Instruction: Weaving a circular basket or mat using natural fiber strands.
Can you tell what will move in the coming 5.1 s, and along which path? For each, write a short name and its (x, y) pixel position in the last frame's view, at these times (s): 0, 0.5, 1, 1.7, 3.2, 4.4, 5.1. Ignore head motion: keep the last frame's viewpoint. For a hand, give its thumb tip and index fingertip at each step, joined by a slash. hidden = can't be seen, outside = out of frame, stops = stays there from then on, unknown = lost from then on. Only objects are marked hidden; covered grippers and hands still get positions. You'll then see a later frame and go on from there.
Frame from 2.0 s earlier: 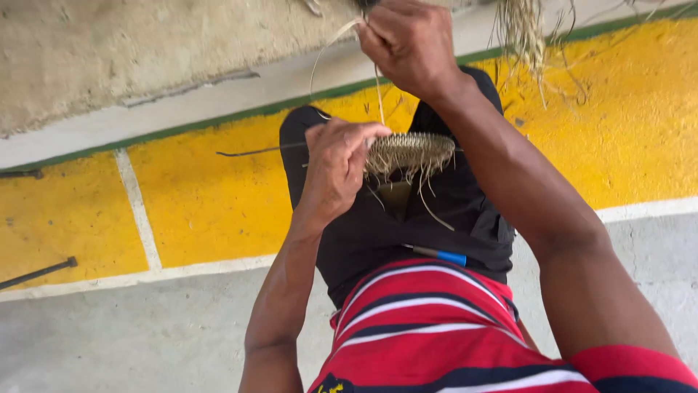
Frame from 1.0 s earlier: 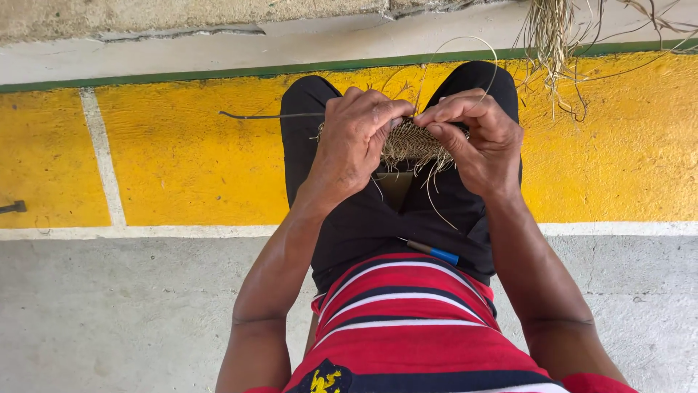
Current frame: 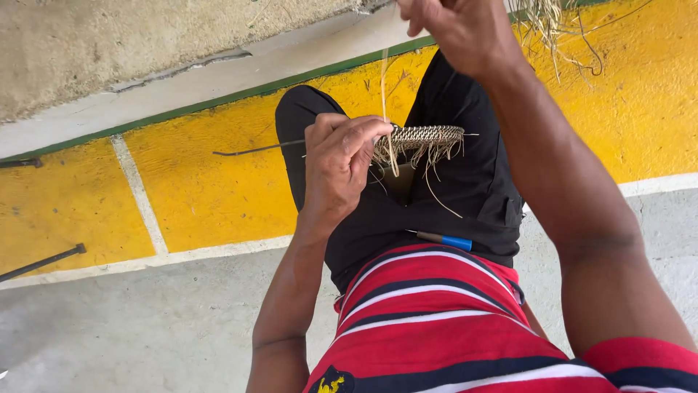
round woven fiber mat: (393, 142) (392, 139) (384, 158) (379, 168) (353, 174) (374, 153) (378, 157)
pale fiber strand: (384, 82) (390, 84) (490, 107) (488, 148) (442, 106) (461, 54) (545, 123)
left hand: (380, 137)/(389, 126) (381, 134)/(392, 125) (375, 178)/(376, 160) (371, 205)/(366, 183) (331, 178)/(322, 172) (394, 153)/(394, 143) (394, 139)/(415, 123)
right hand: (396, 28)/(393, 21) outside/(390, 30) (422, 121)/(413, 104) (432, 207)/(429, 185) (431, 188)/(399, 179) (413, 118)/(414, 123) outside/(694, 144)

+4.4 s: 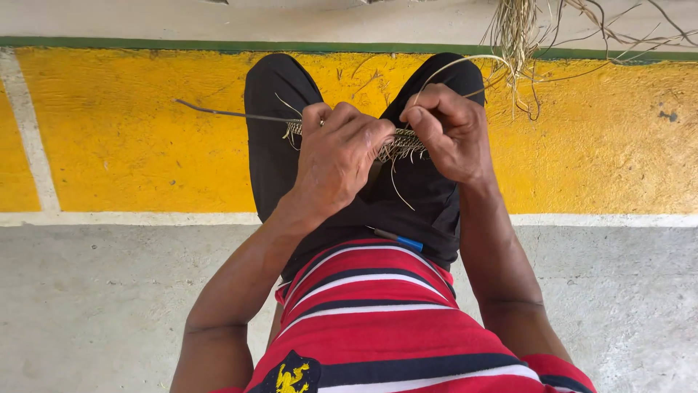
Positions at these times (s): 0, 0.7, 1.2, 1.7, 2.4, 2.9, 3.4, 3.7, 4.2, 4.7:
round woven fiber mat: (365, 138) (367, 143) (369, 140) (362, 141) (379, 155) (378, 148) (373, 142) stops
pale fiber strand: (474, 57) (540, 141) (458, 75) (482, 122) (403, 137) (414, 107) (437, 87) (460, 68) (454, 70) (416, 195)
left hand: (386, 141)/(390, 131) (388, 128)/(413, 115) (392, 118)/(413, 107) (387, 130)/(414, 111) (385, 160)/(411, 154) (385, 147)/(413, 136) (384, 135)/(400, 120) (370, 141)/(398, 122) (370, 136)/(397, 118) (375, 139)/(402, 123)
right hand: (413, 110)/(410, 116) (693, 191)/(665, 184) (423, 137)/(435, 133) (405, 146)/(409, 138) (420, 102)/(419, 98) (437, 59)/(440, 67) unknown

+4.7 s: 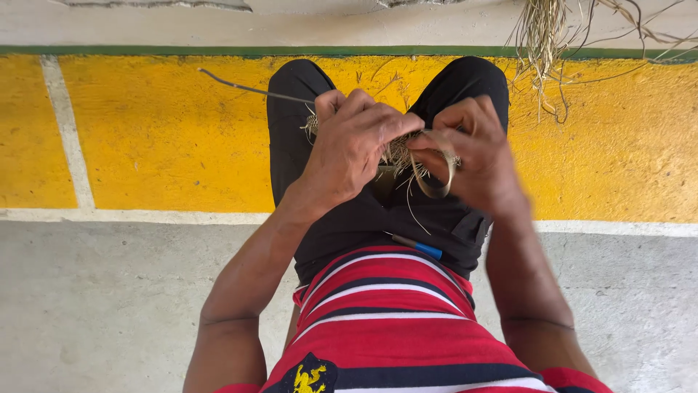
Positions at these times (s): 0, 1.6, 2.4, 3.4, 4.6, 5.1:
round woven fiber mat: (386, 140) (404, 146) (392, 140) (399, 156) (404, 145) (395, 147)
pale fiber strand: (434, 194) hidden (467, 63) (408, 209) (471, 86) (459, 82)
left hand: (393, 137)/(421, 121) (408, 131)/(423, 120) (394, 128)/(416, 111) (391, 158)/(422, 146) (395, 131)/(410, 113) (393, 136)/(416, 119)

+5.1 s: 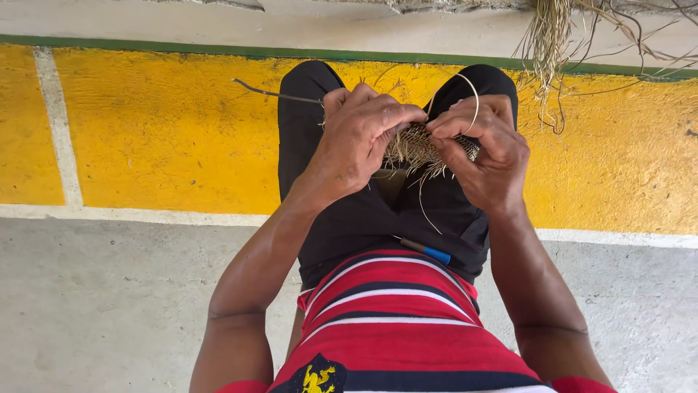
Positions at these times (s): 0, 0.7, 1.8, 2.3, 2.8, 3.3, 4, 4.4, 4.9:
pale fiber strand: (467, 80) (444, 143) (424, 118) (442, 102) (465, 82) (456, 93) (457, 118) (506, 116) (491, 103)
left hand: (399, 131)/(423, 115) (394, 141)/(422, 123) (407, 136)/(424, 126) (406, 127)/(417, 108) (394, 134)/(418, 117) (397, 129)/(422, 109) (401, 140)/(428, 117) (430, 144)/(456, 119) (420, 136)/(445, 117)
right hand: (431, 140)/(440, 134) (435, 137)/(434, 125) (425, 93)/(442, 107) (490, 3)/(482, 32) (433, 135)/(442, 124) (426, 133)/(429, 132) (426, 153)/(427, 143) (445, 148)/(454, 140) (438, 151)/(448, 140)

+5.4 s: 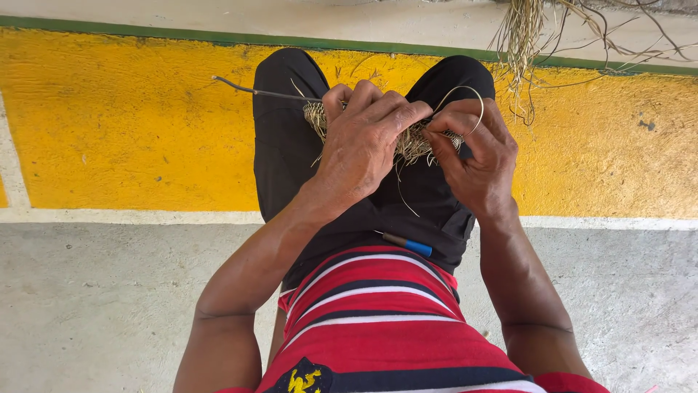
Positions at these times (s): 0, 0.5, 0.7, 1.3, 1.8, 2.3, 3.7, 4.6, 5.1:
round woven fiber mat: (384, 131) (392, 121) (396, 115) (396, 120) (406, 117) (403, 135) (400, 132) (399, 131) (393, 134)
pale fiber strand: (476, 93) (485, 115) (489, 124) (488, 94) (488, 92) (467, 109) (462, 112) (470, 111) (471, 108)
blue-handled awl: (407, 242) (407, 242) (407, 242) (383, 235) (430, 180) (431, 179) (427, 178) (429, 171) (429, 180)
left hand: (402, 127)/(428, 105) (401, 104)/(432, 89) (407, 94)/(433, 84) (417, 122)/(416, 93) (412, 120)/(410, 95) (407, 144)/(408, 119) (397, 148)/(409, 123) (401, 145)/(402, 114) (402, 147)/(392, 125)
right hand: (424, 135)/(434, 127) (528, 245)/(535, 242) (438, 254)/(438, 245) (394, 240)/(389, 228) (421, 201)/(422, 167) (413, 177)/(423, 144) (408, 179)/(415, 148) (412, 173)/(413, 144) (410, 177)/(412, 143)

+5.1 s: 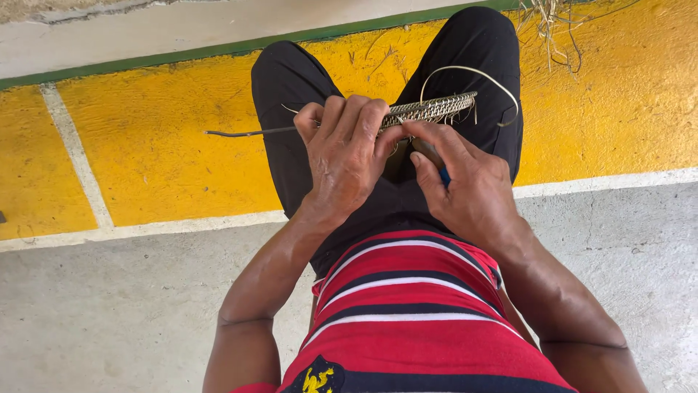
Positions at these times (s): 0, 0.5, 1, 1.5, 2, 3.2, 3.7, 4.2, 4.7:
round woven fiber mat: (390, 116) (395, 114) (396, 101) (396, 102) (398, 99) (361, 135) (361, 131) (360, 125) (362, 118)
pale fiber strand: (474, 70) (474, 57) (474, 23) (479, 32) (474, 25) (446, 182) (431, 182) (423, 174) (422, 53)
blue-handled awl: (434, 160) (435, 161) (420, 138) (414, 132) hidden (417, 219) stops
left hand: (405, 127)/(386, 107) (409, 120)/(395, 97) (405, 108)/(394, 84) (404, 107)/(395, 81) (398, 105)/(393, 84) (375, 180)/(366, 162) (362, 165)/(339, 143) (375, 151)/(370, 135) (377, 134)/(380, 119)
right hand: (414, 160)/(410, 122) (414, 156)/(406, 115) (413, 148)/(403, 104) (408, 143)/(401, 106) (408, 141)/(399, 103) (400, 179)/(398, 156) (408, 165)/(405, 153) (405, 151)/(404, 138) (410, 83)/(415, 113)

